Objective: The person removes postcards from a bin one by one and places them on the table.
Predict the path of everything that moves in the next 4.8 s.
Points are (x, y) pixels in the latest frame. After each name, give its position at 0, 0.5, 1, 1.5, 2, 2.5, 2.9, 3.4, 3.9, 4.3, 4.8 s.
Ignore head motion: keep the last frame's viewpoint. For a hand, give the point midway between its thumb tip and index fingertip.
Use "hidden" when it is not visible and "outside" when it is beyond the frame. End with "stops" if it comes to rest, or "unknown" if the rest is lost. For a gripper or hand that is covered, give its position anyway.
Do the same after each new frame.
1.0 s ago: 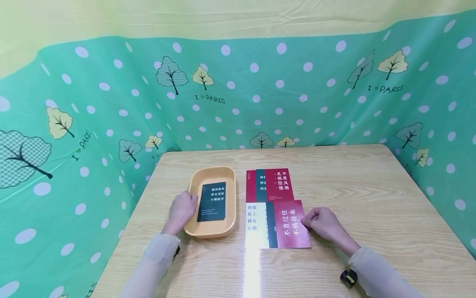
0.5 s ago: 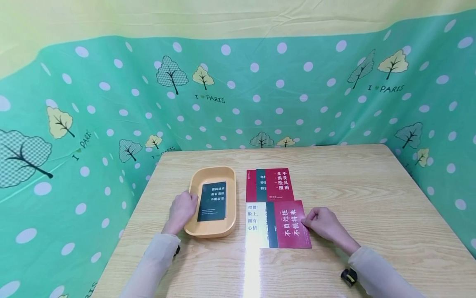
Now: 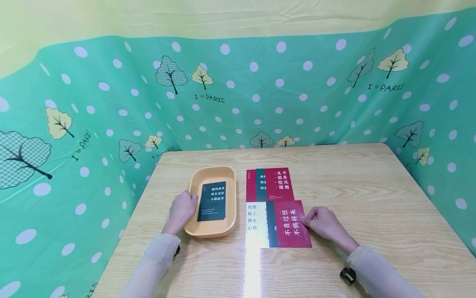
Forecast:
red postcard with large white characters: (292, 223) (292, 224) (293, 224) (293, 224) (293, 223) (293, 223) (293, 224) (295, 212) stops
right hand: (304, 224) (304, 224) (303, 224) (304, 224) (304, 223) (305, 223) (301, 218) (279, 195) (236, 181) (209, 179) (210, 187)

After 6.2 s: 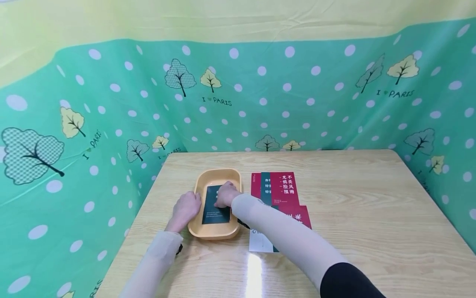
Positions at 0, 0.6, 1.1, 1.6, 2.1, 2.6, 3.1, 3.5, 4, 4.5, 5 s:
dark green postcard with white text: (216, 206) (217, 207) (217, 209) (216, 201) (217, 199) (222, 198) (231, 196) (239, 194) (249, 193) (263, 193) (278, 190)
right hand: (218, 197) (215, 202) (215, 204) (215, 195) (219, 195) (228, 192) (237, 193) (246, 190) (257, 189) (271, 189) (288, 188)

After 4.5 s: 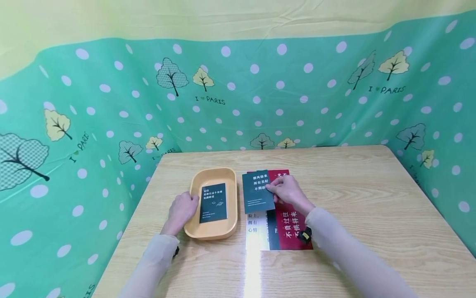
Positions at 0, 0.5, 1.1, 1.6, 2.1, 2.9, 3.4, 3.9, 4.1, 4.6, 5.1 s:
dark green postcard with white text: (258, 191) (274, 188) (288, 186) stops
right hand: (266, 188) (283, 186) (295, 183) stops

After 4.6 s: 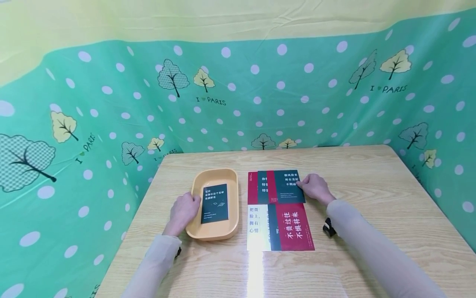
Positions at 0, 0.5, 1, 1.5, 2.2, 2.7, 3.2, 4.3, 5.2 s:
right hand: (299, 185) (299, 182) (286, 174) (248, 164) (209, 169) (204, 185) (211, 186) (217, 193) (212, 194)

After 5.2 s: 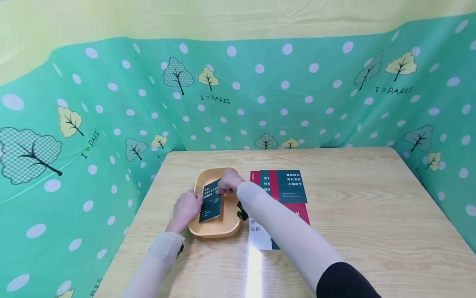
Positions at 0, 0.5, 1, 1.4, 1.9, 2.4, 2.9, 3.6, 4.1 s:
dark green postcard with text and small drawing: (211, 200) (214, 200) (216, 199) (218, 196) (223, 193) (233, 195) (255, 195) (279, 205) (294, 211)
pale pink postcard with red text: hidden (212, 219) (215, 218) (218, 205) stops
right hand: (215, 192) (218, 192) (220, 192) (220, 189) (227, 185) (241, 187) (262, 188) (287, 198) (302, 204)

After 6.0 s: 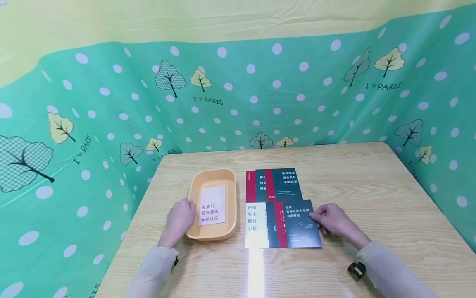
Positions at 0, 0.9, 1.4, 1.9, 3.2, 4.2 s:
right hand: (312, 220) (312, 220) (312, 220) (312, 220) (286, 195) (214, 188)

